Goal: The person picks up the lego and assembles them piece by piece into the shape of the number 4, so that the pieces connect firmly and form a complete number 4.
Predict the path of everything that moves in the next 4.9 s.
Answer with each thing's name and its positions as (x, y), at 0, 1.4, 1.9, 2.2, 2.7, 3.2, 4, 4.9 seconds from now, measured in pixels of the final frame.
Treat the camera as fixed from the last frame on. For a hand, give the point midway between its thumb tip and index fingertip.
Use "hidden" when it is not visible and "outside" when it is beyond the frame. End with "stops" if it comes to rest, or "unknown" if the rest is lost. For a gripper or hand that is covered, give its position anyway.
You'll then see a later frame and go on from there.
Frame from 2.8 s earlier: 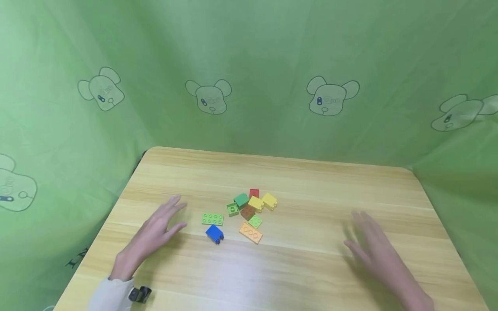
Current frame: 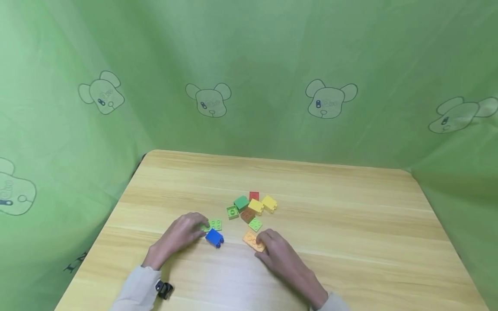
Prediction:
long light green lego plate: (213, 225) (217, 218) (221, 221) (226, 220) (235, 222) (242, 224) (250, 229) (253, 230)
long orange lego plate: (254, 241) (265, 235) (265, 233) (266, 227) (271, 226) (272, 220) (266, 225) (269, 228)
left hand: (220, 229) (226, 221) (232, 220) (236, 218) (249, 220) (255, 224) (263, 226) (267, 226)
right hand: (268, 247) (279, 230) (280, 226) (284, 221) (287, 219) (285, 217) (278, 223) (272, 230)

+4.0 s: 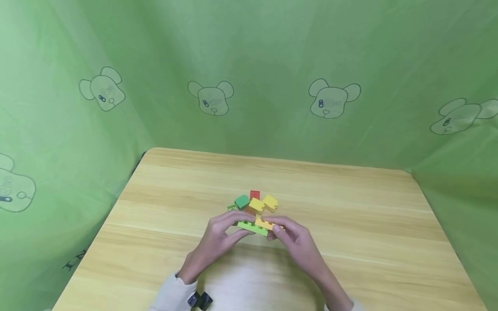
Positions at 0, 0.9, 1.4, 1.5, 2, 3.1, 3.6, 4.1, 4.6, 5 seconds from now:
long light green lego plate: (252, 228) (255, 229) (256, 230) (256, 230) (253, 228) (248, 231) (236, 222) stops
long orange lego plate: (268, 225) (272, 227) (271, 228) (271, 228) (269, 227) (264, 228) (250, 216) stops
left hand: (265, 225) (269, 225) (271, 227) (271, 227) (268, 225) (267, 228) (256, 217) stops
right hand: (280, 223) (274, 229) (276, 229) (276, 230) (276, 228) (275, 229) (278, 225) (271, 231) (267, 231) (269, 234)

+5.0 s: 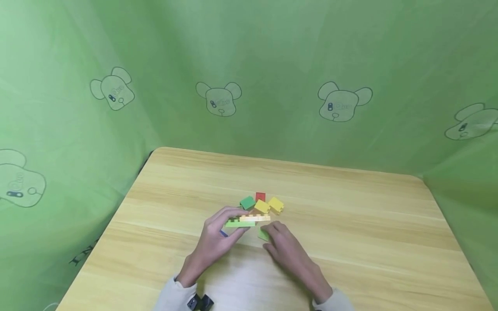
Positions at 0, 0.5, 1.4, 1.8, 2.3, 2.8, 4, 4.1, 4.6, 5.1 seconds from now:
right hand: (275, 235) (275, 242) (280, 235) (280, 236) (281, 236) (280, 234) (283, 230) stops

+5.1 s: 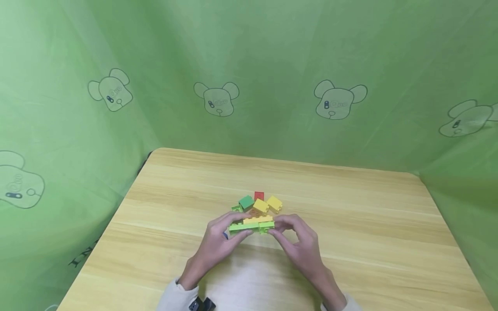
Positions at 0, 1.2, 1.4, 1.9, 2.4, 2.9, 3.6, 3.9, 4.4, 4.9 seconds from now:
long light green lego plate: (244, 226) (245, 232) (244, 234) (245, 235) (254, 224) (264, 216) (273, 207) (278, 206) stops
long orange lego plate: (258, 219) (259, 228) (258, 230) (261, 231) (270, 221) (279, 216) (289, 208) (294, 207) stops
small light green lego plate: (266, 225) (266, 234) (266, 236) (269, 236) (278, 228) (286, 222) (296, 215) (301, 215) stops
left hand: (263, 223) (269, 230) (268, 232) (268, 232) (257, 220) (243, 212) (241, 213) (242, 213) (247, 214) (257, 213)
right hand: (284, 225) (278, 230) (277, 232) (276, 233) (286, 225) (295, 220) (303, 213) (307, 211) stops

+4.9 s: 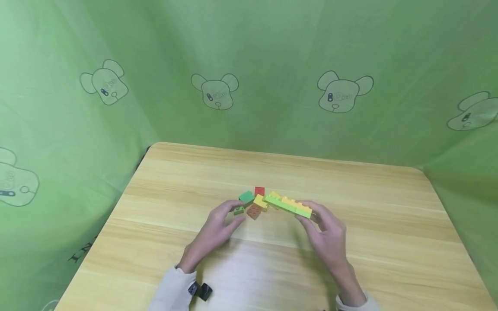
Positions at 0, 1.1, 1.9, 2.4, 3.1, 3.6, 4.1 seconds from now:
small red lego plate: (259, 191) (259, 191) (255, 186) (253, 183) (266, 192) (269, 198) (270, 199)
left hand: (257, 210) (275, 186) (268, 194) (269, 184) (281, 193) stops

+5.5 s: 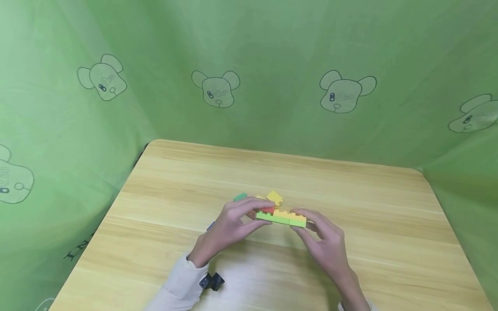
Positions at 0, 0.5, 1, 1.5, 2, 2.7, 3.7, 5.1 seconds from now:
long light green lego plate: (272, 218) (271, 221) (268, 222) (268, 222) (267, 225) (266, 224) (264, 224) (258, 231)
long orange lego plate: (289, 216) (287, 219) (285, 220) (285, 220) (284, 222) (283, 222) (282, 220) (275, 225)
small light green lego plate: (297, 223) (296, 226) (293, 228) (293, 227) (293, 228) (291, 229) (290, 227) (283, 234)
small red lego plate: (267, 210) (265, 215) (262, 216) (261, 215) (259, 218) (259, 218) (256, 217) (252, 223)
right hand: (305, 220) (304, 222) (300, 224) (301, 224) (302, 225) (300, 226) (299, 222) (295, 227)

